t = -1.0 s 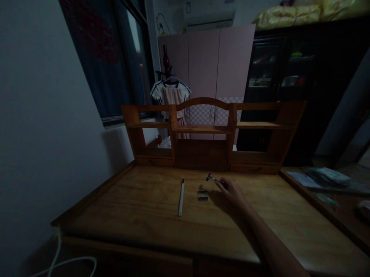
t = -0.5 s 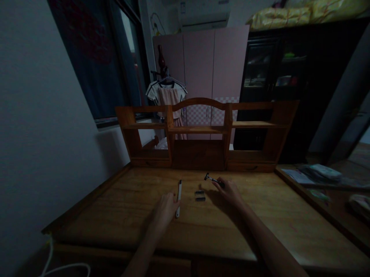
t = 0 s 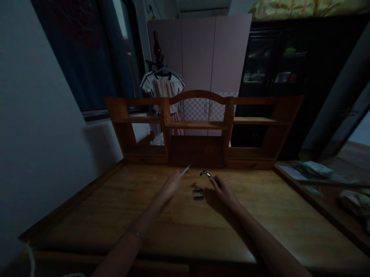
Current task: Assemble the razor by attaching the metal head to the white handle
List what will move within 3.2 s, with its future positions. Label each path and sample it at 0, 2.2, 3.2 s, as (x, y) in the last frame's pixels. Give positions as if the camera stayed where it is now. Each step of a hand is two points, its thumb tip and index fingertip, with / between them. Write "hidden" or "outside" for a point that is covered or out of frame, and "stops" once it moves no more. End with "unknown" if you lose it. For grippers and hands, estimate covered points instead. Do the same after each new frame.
razor handle with metal neck: (211, 178) (311, 197) (297, 199)
white toothbrush: (182, 173) (276, 203) (275, 209)
razor blade cartridge: (202, 172) (301, 189) (288, 191)
left hand: (182, 176)/(182, 177) (278, 206)/(280, 210) (280, 213)/(283, 221)
right hand: (212, 180)/(212, 183) (306, 200)/(311, 206) (302, 205)/(299, 202)

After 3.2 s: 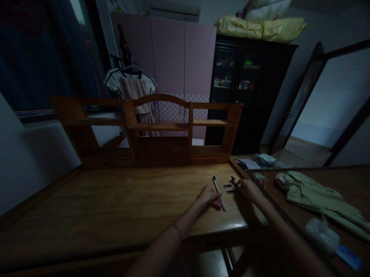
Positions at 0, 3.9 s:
razor handle with metal neck: (237, 184) (184, 186)
white toothbrush: (219, 193) (136, 207)
razor blade cartridge: (232, 178) (183, 180)
right hand: (239, 187)/(238, 185) (178, 196)/(177, 188)

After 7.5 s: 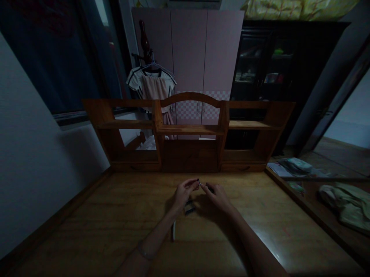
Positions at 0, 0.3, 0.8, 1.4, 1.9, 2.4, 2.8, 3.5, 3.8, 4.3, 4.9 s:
white toothbrush: (174, 229) (174, 229) (174, 229) (174, 229) (174, 229) (174, 229) (174, 229) (175, 200) (172, 169) (175, 170) (191, 182)
razor blade cartridge: (198, 182) (196, 184) (198, 182) (197, 183) (192, 199) (189, 206) stops
left hand: (196, 183)/(197, 180) (194, 182)/(197, 182) (194, 182)/(199, 182) (195, 183)/(198, 182) (189, 199)/(189, 198) (187, 204)/(187, 204) (187, 206)/(187, 199) (172, 206)/(171, 210) (170, 174)/(172, 177) (171, 175)/(173, 183) (185, 186)/(187, 189)
right hand: (204, 187)/(202, 191) (203, 187)/(203, 193) (204, 186)/(205, 192) (203, 187)/(206, 193) (207, 183)/(209, 188) (208, 184)/(211, 190) (208, 185)/(210, 191) (208, 185)/(208, 189) (208, 187)/(207, 187) (206, 184)/(204, 182) (208, 184)/(208, 186)

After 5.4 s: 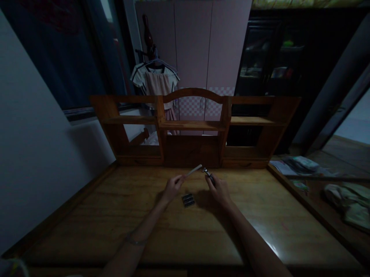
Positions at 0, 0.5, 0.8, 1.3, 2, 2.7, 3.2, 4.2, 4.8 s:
left hand: (185, 177)/(184, 184) (186, 178)/(183, 186) (185, 178)/(182, 186) (187, 176)/(184, 183) (186, 177)/(189, 179) (191, 180)/(191, 183) stops

